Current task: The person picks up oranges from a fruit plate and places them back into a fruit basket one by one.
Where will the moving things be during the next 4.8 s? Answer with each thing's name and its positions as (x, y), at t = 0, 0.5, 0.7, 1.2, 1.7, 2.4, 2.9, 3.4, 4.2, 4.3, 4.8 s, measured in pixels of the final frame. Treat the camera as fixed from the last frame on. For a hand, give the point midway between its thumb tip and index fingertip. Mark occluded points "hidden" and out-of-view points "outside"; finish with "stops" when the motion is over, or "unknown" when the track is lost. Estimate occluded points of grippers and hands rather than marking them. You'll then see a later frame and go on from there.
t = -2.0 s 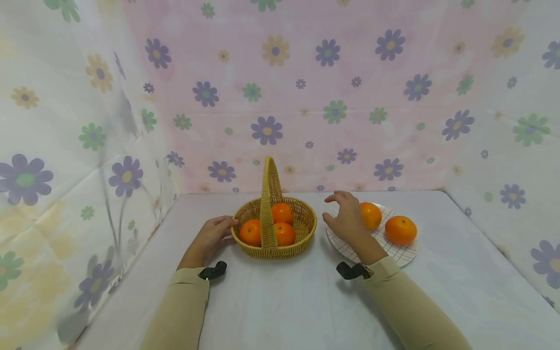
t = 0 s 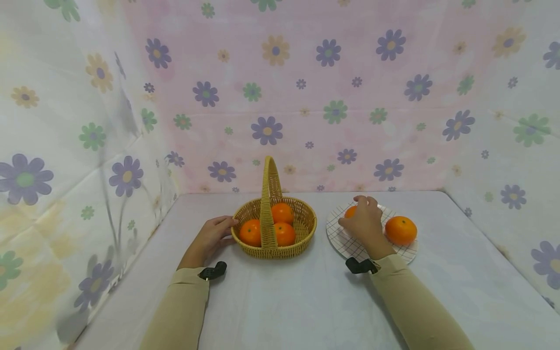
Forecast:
orange: (359, 217) (358, 216) (358, 215) (354, 211) (346, 205) (338, 201) (331, 203) (321, 205) (307, 211) (306, 213) (302, 216)
right hand: (342, 210) (344, 213) (345, 213) (345, 208) (339, 203) (331, 197) (321, 199) (312, 200) (299, 209) (297, 209) (294, 213)

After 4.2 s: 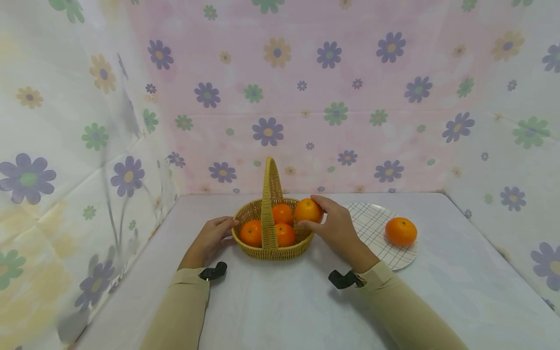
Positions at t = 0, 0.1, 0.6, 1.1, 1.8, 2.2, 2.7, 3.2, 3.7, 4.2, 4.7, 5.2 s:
orange: (308, 212) (306, 213) (303, 216) (301, 218) (299, 222) (299, 224) stops
right hand: (299, 209) (298, 210) (295, 213) (293, 216) (293, 219) (293, 221) (294, 221) (294, 222) (294, 222) (299, 221) (310, 217) (329, 211)

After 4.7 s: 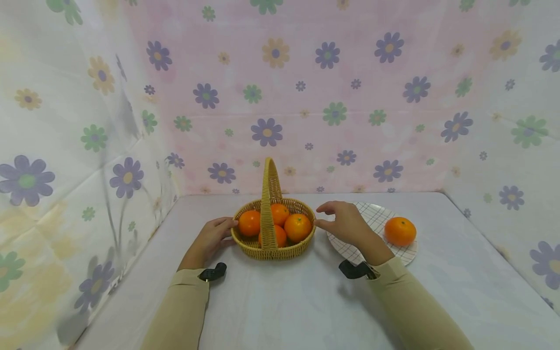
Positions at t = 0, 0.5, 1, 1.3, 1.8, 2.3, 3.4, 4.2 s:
orange: (400, 231) (400, 231) (400, 231) (400, 231) (400, 231) (399, 231) (378, 212) (346, 199)
right hand: (310, 217) (328, 211) (357, 203) (372, 204) (388, 216) (389, 226) (371, 207) (339, 195)

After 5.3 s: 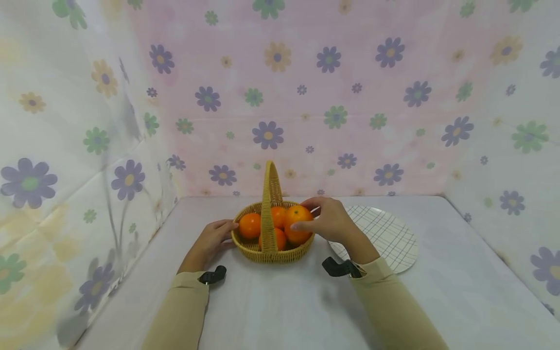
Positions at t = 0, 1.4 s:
orange: (298, 221) (290, 233)
right hand: (290, 217) (281, 230)

